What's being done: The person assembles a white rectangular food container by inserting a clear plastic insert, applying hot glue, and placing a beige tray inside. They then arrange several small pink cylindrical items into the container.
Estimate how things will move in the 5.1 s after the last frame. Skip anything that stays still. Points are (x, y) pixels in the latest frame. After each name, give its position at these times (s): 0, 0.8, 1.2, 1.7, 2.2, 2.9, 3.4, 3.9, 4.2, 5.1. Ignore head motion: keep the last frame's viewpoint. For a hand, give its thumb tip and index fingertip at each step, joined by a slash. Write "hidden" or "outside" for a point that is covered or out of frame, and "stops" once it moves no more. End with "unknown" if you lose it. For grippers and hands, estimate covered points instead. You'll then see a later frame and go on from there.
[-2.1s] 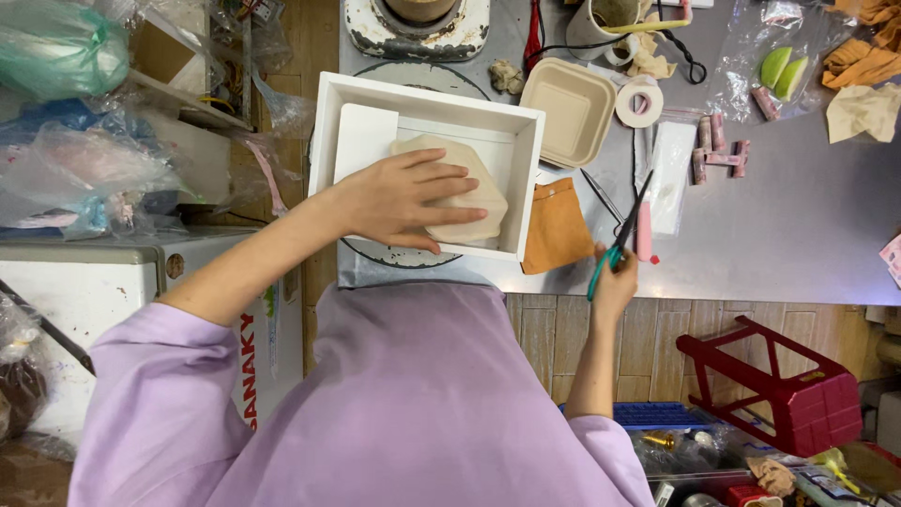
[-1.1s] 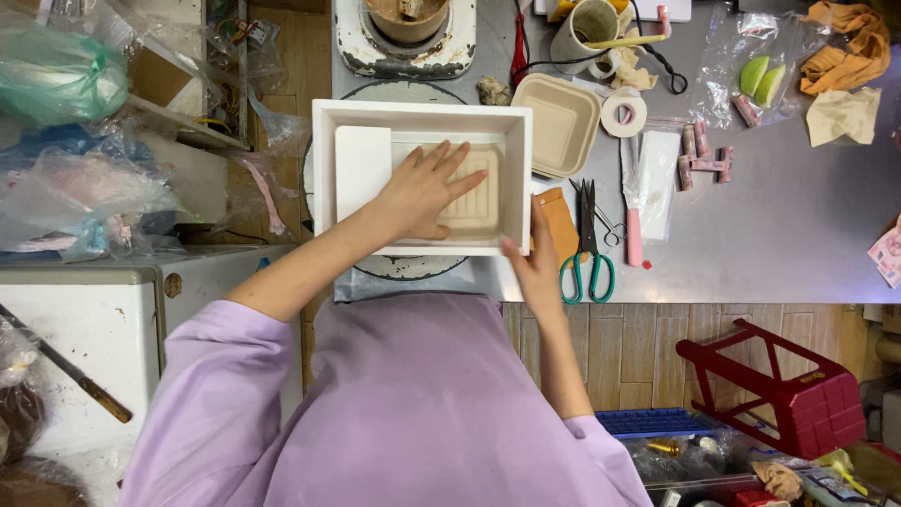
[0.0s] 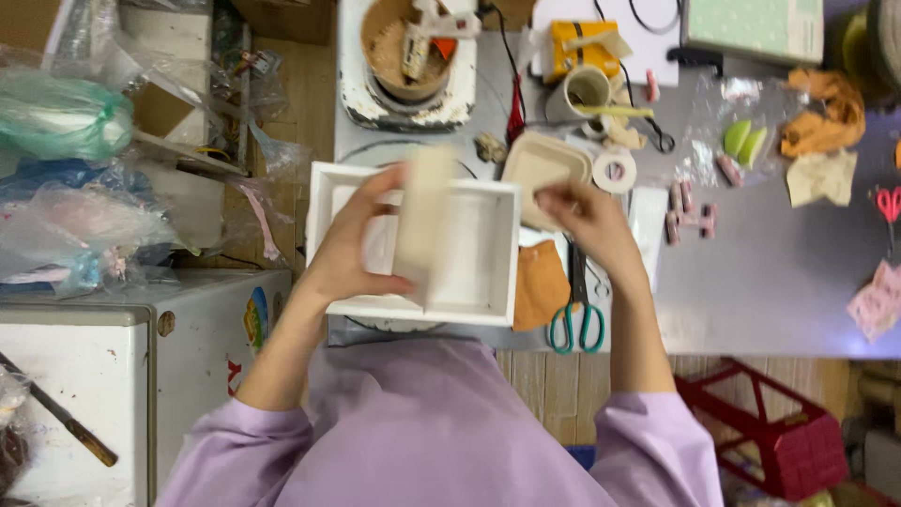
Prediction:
beige ribbed tray: (424, 223) (317, 169) (415, 148) (434, 156) (437, 150) (392, 159) (390, 150) (393, 183) (404, 197) (456, 241)
white hot glue gun: (434, 31) (446, 12) (424, 156) (453, 170) (440, 231) (519, 176) (530, 218) (551, 112) (447, 14) (436, 54)
left hand: (410, 285)/(409, 180) (279, 183)/(315, 147) (353, 136)/(425, 133) (381, 142)/(443, 142) (379, 139)/(441, 134) (309, 157)/(381, 136) (300, 154)/(374, 125) (315, 186)/(382, 154) (355, 201)/(381, 163) (460, 267)/(478, 204)
right hand: (532, 205)/(536, 190) (486, 43)/(498, 8) (490, 206)/(518, 145) (496, 225)/(533, 163) (478, 281)/(519, 219) (532, 217)/(564, 177) (529, 257)/(577, 221) (547, 142)/(559, 121) (454, 17)/(464, 10) (600, 223)/(589, 207)

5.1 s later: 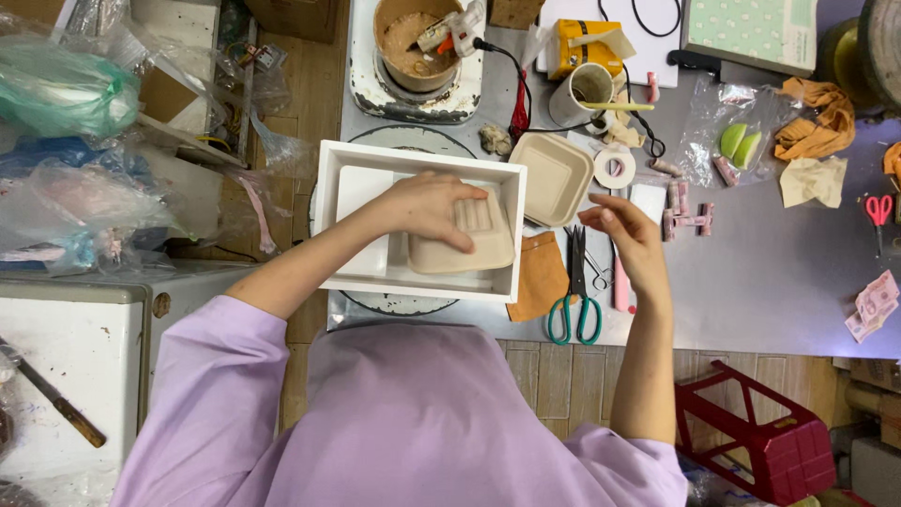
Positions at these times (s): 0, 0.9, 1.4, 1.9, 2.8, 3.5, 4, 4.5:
pink rolled banknote: (667, 224) (667, 224) (667, 224) (667, 224) (667, 224) (667, 224) (681, 219) (501, 252)
left hand: (465, 252)/(483, 191) (456, 268)/(482, 207) (461, 268)/(484, 205) (465, 250)/(487, 205) (472, 252)/(490, 203) (367, 342)/(369, 308) (337, 305)/(331, 276) (376, 279)/(374, 242)
right hand: (603, 212)/(591, 197) (521, 249)/(521, 225) (517, 244)/(517, 221) (520, 234)/(520, 213) (535, 301)/(541, 280) (630, 270)/(636, 258) (668, 204)/(687, 194) (501, 261)/(529, 247)

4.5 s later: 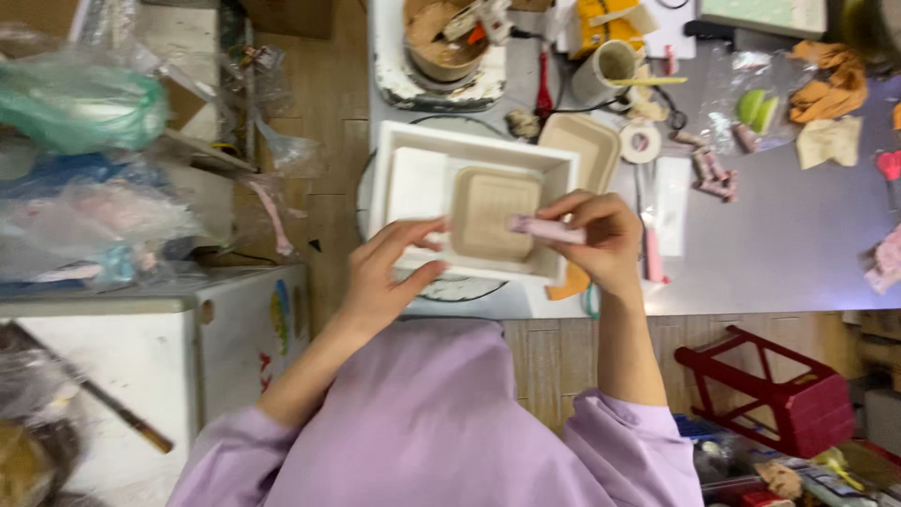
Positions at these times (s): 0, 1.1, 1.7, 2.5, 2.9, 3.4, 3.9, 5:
pink rolled banknote: (546, 230) (415, 162) (414, 162) (409, 141) stops
pink rolled banknote: (715, 190) (715, 190) (715, 190) (715, 190) (705, 184) (706, 204) (702, 208) (413, 153)
left hand: (437, 264)/(434, 228) (416, 214)/(415, 178) (413, 240)/(414, 206) (482, 289)/(490, 279) (452, 258)/(458, 246) (464, 275)/(468, 263) (480, 280)/(487, 271) (395, 178)/(394, 165)
right hand: (551, 238)/(579, 222) (439, 177)/(438, 166) (434, 189)/(441, 172) (704, 197)/(712, 173) (696, 198)/(719, 175) (709, 194)/(724, 173) (690, 200)/(714, 201) (427, 163)/(438, 151)

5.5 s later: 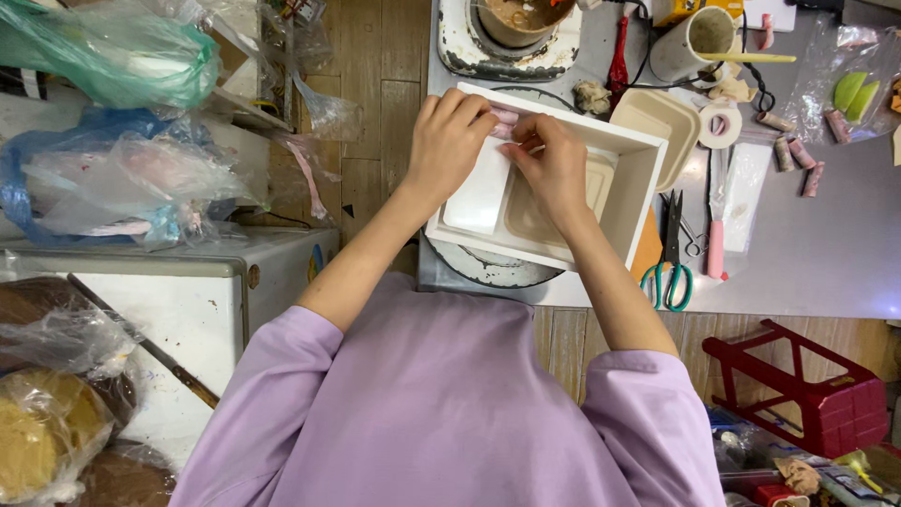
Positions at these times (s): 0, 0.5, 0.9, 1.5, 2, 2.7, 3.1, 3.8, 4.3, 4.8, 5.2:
pink rolled banknote: (503, 115) (500, 114) (492, 125) (472, 131) (473, 131) (485, 118) stops
pink rolled banknote: (503, 131) (499, 129) (487, 139) (468, 145) (471, 145) (483, 134) (474, 131) (482, 132) (482, 133) (486, 145) (483, 147)
pink rolled banknote: (812, 179) (812, 179) (812, 179) (810, 188) (827, 183) (499, 160) (473, 144) (481, 146) (479, 146) (486, 160) (483, 162)
left hand: (485, 129)/(490, 122) (483, 130)/(484, 124) (477, 142)/(477, 136) (452, 151)/(449, 147) (454, 151)/(452, 146) (470, 134)/(474, 123) (446, 141)/(447, 122) (469, 147)/(468, 128) (465, 153)/(465, 131) (474, 164)/(479, 149) (467, 170)/(476, 150)
right hand: (506, 145)/(520, 134) (507, 138)/(521, 134) (728, 157)/(737, 155) (799, 179)/(830, 183) (821, 181)/(836, 191) (523, 164)/(527, 148) (490, 150)/(505, 140) (500, 144)/(511, 131) (500, 144)/(505, 128) (520, 155)/(524, 139) (792, 148)/(795, 146)

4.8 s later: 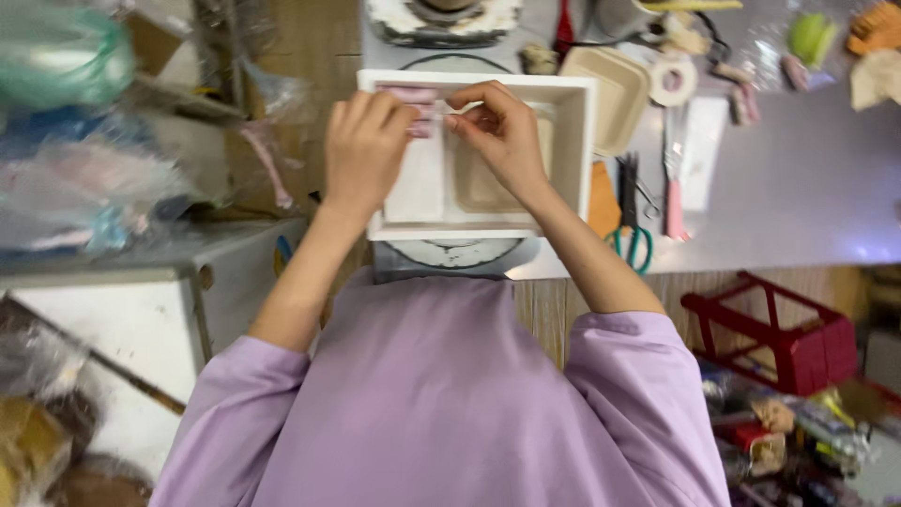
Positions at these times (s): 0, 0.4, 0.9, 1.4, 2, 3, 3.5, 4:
pink rolled banknote: (417, 113) (414, 116) (403, 100) stops
pink rolled banknote: (418, 130) (417, 131) (401, 117) (401, 117) (401, 117) (411, 115) stops
pink rolled banknote: (750, 103) (747, 102) (743, 101) (768, 42) (407, 122) (415, 133) stops
left hand: (409, 134)/(411, 118) (403, 142)/(409, 120) (362, 168)/(350, 150) (339, 178)/(325, 157) (346, 157)/(335, 137) (394, 121)/(397, 107) (396, 125)/(393, 106) (396, 132)/(390, 108)
right hand: (457, 121)/(459, 103) (741, 90)/(744, 88) (745, 97)/(765, 88) (746, 63)/(780, 45) (419, 136)/(424, 118) (426, 107)/(425, 88) (429, 116)/(433, 92) (426, 142)/(426, 110)

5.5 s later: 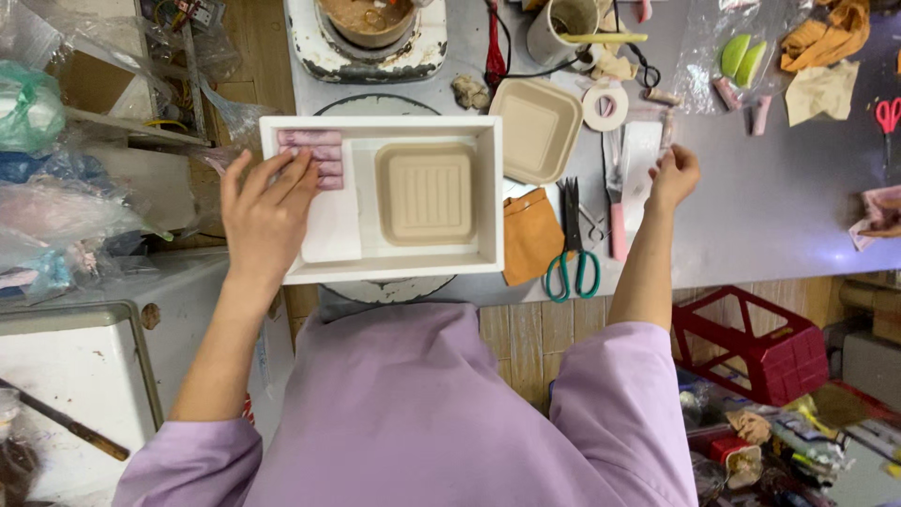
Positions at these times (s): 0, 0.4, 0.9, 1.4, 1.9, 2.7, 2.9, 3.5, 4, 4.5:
pink rolled banknote: (321, 152) (311, 156) (330, 141) (343, 126) (347, 130) (353, 132) (351, 131) (329, 139) (342, 139) (320, 142)
pink rolled banknote: (327, 168) (318, 172) (334, 156) (348, 142) (354, 146) (356, 149) (353, 147) (330, 156) (349, 158) (339, 153)
pink rolled banknote: (328, 182) (321, 186) (335, 172) (347, 157) (351, 160) (356, 164) (349, 162) (324, 171) (351, 173) (344, 179)
pink rolled banknote: (667, 134) (669, 125) (547, 136) (364, 199) (357, 174) (336, 189) (332, 183) (322, 190) (386, 147) (341, 140)
left hand: (311, 183)/(311, 169) (306, 190)/(304, 171) (322, 176)/(319, 156) (339, 156)/(333, 141) (336, 159)/(338, 144) (342, 163)/(339, 145) (338, 160)/(337, 144) (305, 159)/(310, 145) (337, 169)/(348, 157) (332, 175)/(337, 162)
right hand: (671, 136)/(674, 131) (665, 120)/(682, 121) (574, 153)/(593, 141) (391, 188)/(396, 168) (384, 188)/(383, 162) (360, 196)/(367, 178) (351, 188)/(365, 174) (350, 198)/(357, 178) (414, 157)/(417, 140) (376, 141)/(373, 128)

